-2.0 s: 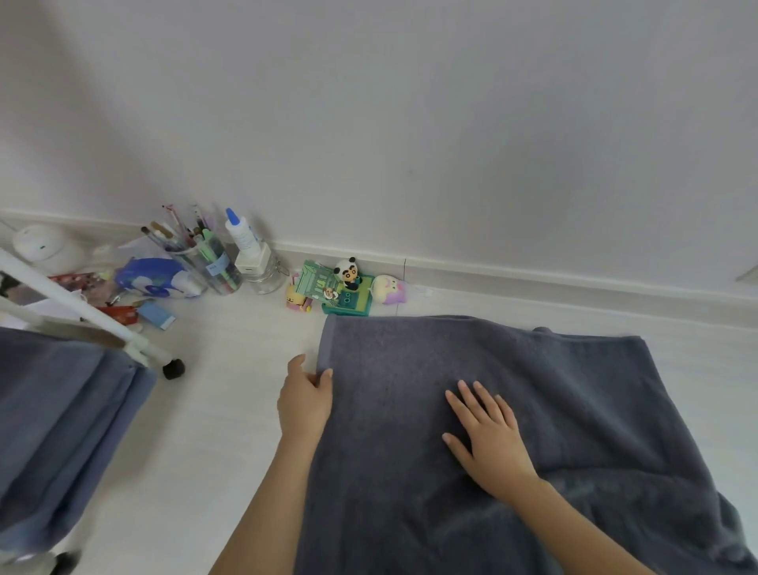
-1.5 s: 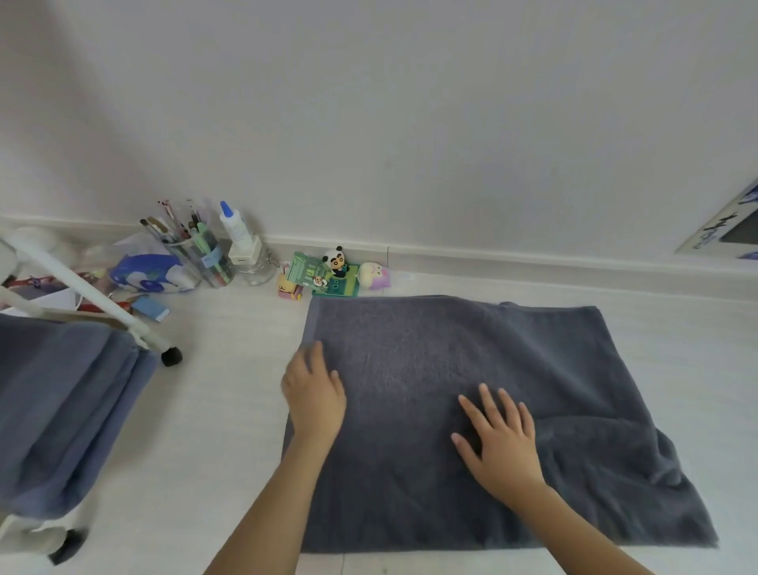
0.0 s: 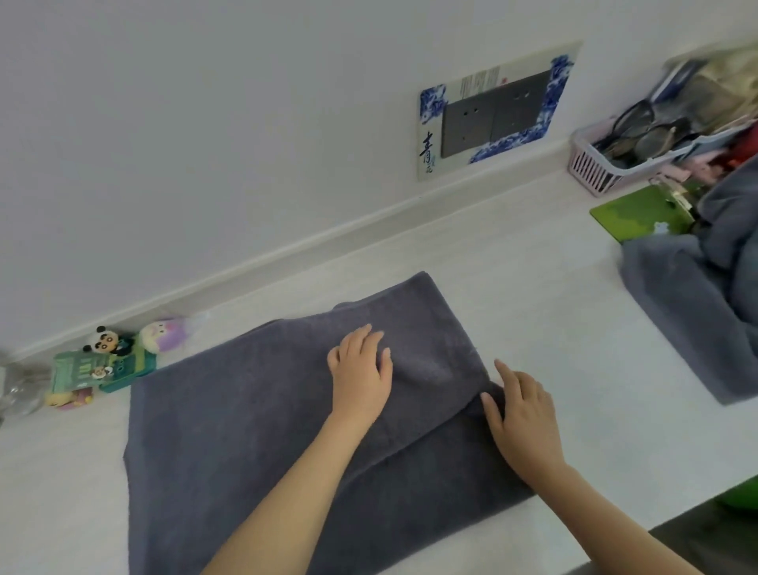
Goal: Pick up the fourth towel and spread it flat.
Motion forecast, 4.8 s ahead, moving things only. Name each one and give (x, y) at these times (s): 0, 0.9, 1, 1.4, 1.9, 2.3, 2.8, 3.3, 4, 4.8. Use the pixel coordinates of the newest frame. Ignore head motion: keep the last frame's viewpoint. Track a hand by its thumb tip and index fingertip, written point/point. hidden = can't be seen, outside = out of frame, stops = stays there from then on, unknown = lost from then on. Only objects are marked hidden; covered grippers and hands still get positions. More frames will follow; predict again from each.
gray-purple towel: (320, 439) (387, 396) (390, 395) (377, 391) (374, 395) (364, 397) (363, 402) (368, 402) (358, 410) (349, 426)
left hand: (385, 347)/(381, 331) (454, 245)/(444, 245) (458, 246)/(452, 242) (454, 273)/(438, 253) (389, 288)/(386, 280) (366, 281)/(358, 284) (414, 309)/(407, 287) (378, 379)/(366, 341) (266, 490)/(253, 456) (193, 483)/(185, 477)
right hand: (485, 392)/(494, 371) (531, 390)/(543, 409) (542, 390)/(553, 409) (531, 403)/(559, 409) (498, 374)/(503, 346) (469, 360)/(473, 331) (447, 328)/(450, 303) (406, 376)/(403, 343) (330, 469)/(345, 428) (299, 486)/(292, 458)

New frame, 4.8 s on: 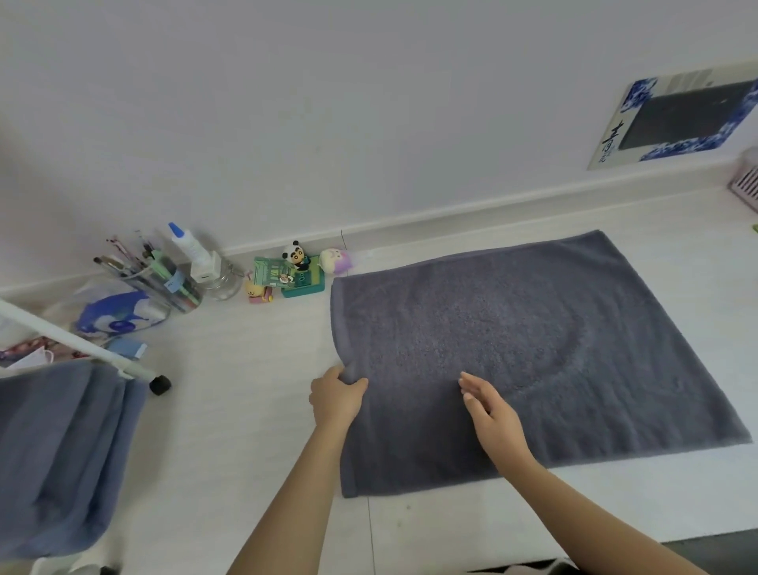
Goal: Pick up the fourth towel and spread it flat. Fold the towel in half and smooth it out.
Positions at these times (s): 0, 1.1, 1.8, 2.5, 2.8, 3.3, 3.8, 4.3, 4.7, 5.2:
gray-purple towel: (515, 356) (569, 351) (583, 363) (633, 368) (622, 363) (623, 357) (616, 357) stops
left hand: (363, 376)/(349, 374) (480, 440)/(485, 419) (507, 452)/(495, 434) (593, 362)/(567, 346) (580, 355)/(546, 345) (559, 328)/(534, 322) (551, 309)/(538, 309) (541, 306)/(535, 310) (573, 353)/(578, 331) (575, 398)/(573, 366)
right hand: (466, 394)/(458, 372) (487, 475)/(493, 456) (550, 459)/(550, 468) (696, 407)/(695, 412) (656, 386)/(682, 397) (676, 361)/(693, 374) (677, 370)/(687, 377) (689, 356)/(702, 372) (670, 370)/(678, 369) (644, 416)/(646, 394)

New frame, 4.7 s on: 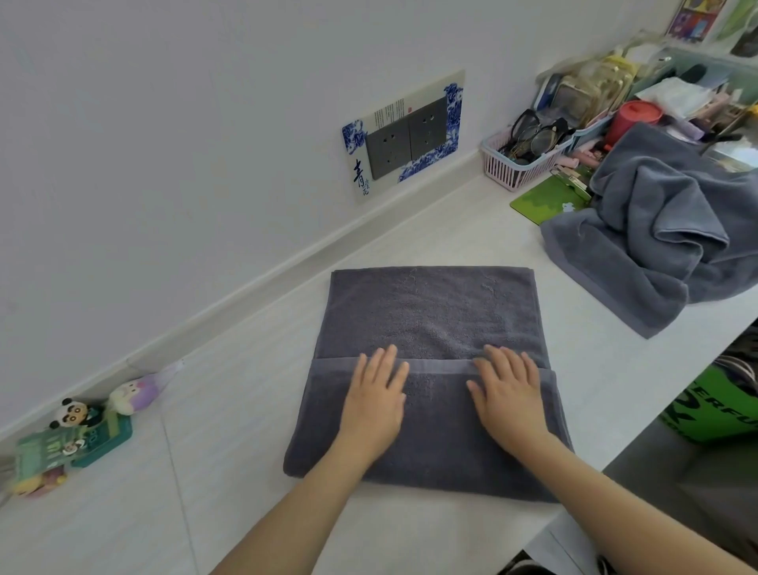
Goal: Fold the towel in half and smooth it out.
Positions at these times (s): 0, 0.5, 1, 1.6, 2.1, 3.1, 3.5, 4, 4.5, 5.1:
gray-purple towel: (431, 377) (431, 379) (429, 384) (391, 440) (383, 391) (383, 389) (309, 317) (332, 405) (339, 410) (337, 410)
left hand: (397, 396)/(398, 368) (408, 445)/(403, 407) (339, 473)/(360, 447) (340, 523)/(319, 526) (305, 356)/(301, 366) (323, 344)/(316, 357) (244, 306)/(238, 323) (299, 466)/(286, 483) (333, 406)/(321, 373) (253, 445)/(210, 439)
right hand: (473, 379)/(483, 369) (465, 437)/(468, 406) (465, 488)/(464, 473) (467, 481)/(473, 487) (401, 329)/(407, 332) (393, 318)/(403, 318) (351, 276)/(362, 279) (377, 416)/(388, 406) (334, 394)/(333, 371) (331, 390)/(333, 357)

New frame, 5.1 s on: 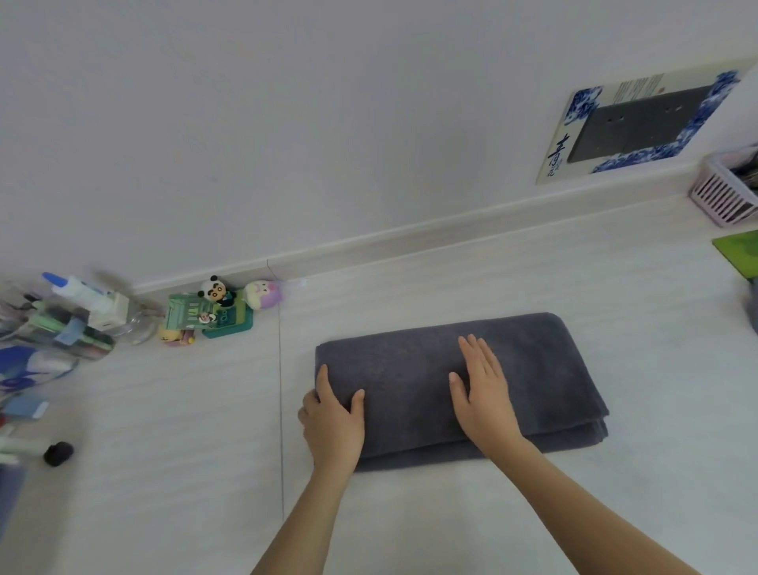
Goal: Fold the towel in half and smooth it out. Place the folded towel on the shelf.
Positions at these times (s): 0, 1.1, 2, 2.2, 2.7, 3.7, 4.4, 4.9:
gray-purple towel: (450, 389) (521, 382) (531, 378) (531, 376) (517, 374) outside hidden hidden
left hand: (358, 386)/(321, 362) (535, 323)/(475, 290) (529, 369)/(519, 335) (530, 372)/(522, 333) (498, 361)/(455, 350) outside unknown
right hand: (454, 368)/(462, 335) (609, 349)/(562, 362) (574, 364)/(588, 321) (568, 364)/(561, 335) (550, 356)/(574, 361) (9, 456)/(29, 449) unknown

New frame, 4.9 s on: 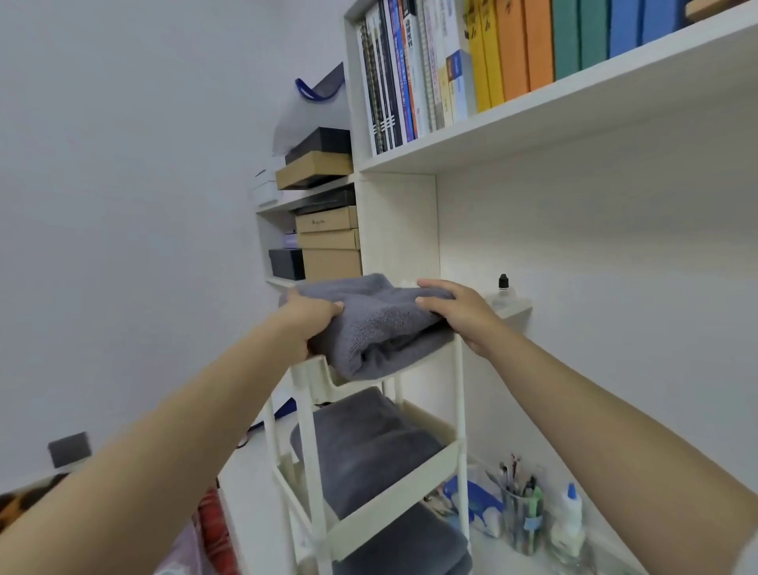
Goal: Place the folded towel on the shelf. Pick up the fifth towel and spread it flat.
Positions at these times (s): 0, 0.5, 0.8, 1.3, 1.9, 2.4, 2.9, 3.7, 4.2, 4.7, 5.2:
gray-purple towel: (373, 322) (375, 333) (382, 334) (462, 346) hidden hidden hidden hidden hidden hidden hidden
left hand: (345, 300)/(311, 295) (344, 297)/(330, 302) (379, 290)/(367, 291) outside unknown
right hand: (416, 298)/(413, 280) (421, 297)/(417, 293) (439, 298)/(435, 292) outside unknown

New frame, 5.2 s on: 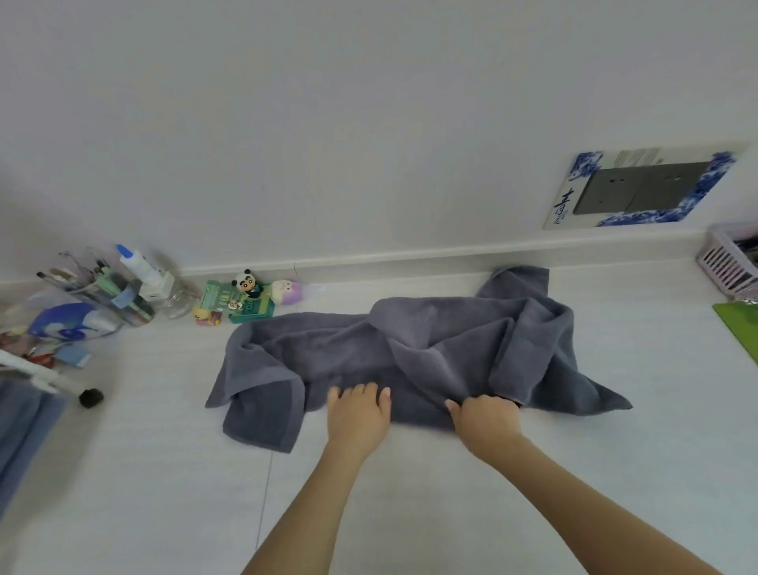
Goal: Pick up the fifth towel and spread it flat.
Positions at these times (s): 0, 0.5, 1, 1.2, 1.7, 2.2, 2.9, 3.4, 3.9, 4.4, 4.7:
gray-purple towel: (420, 356) (424, 399) (439, 422) (448, 425) (510, 426) (623, 421) (622, 421) (578, 418) (531, 414) (515, 420) (507, 419)
left hand: (381, 384)/(373, 386) (398, 391)/(384, 399) (506, 390)/(495, 364) (567, 378)/(560, 365) (617, 318)/(586, 299) (736, 258)/(734, 275) outside (656, 405)/(616, 379) (469, 446)/(434, 397) (429, 468)/(414, 435) (400, 447)/(387, 411)
right hand: (451, 394)/(465, 409) (473, 398)/(493, 404) (588, 411)/(608, 407) (662, 419)/(665, 428) (722, 448)/(711, 455) outside outside outside/(756, 414) (581, 444)/(572, 421) (502, 476)/(515, 458) (471, 465)/(474, 445)

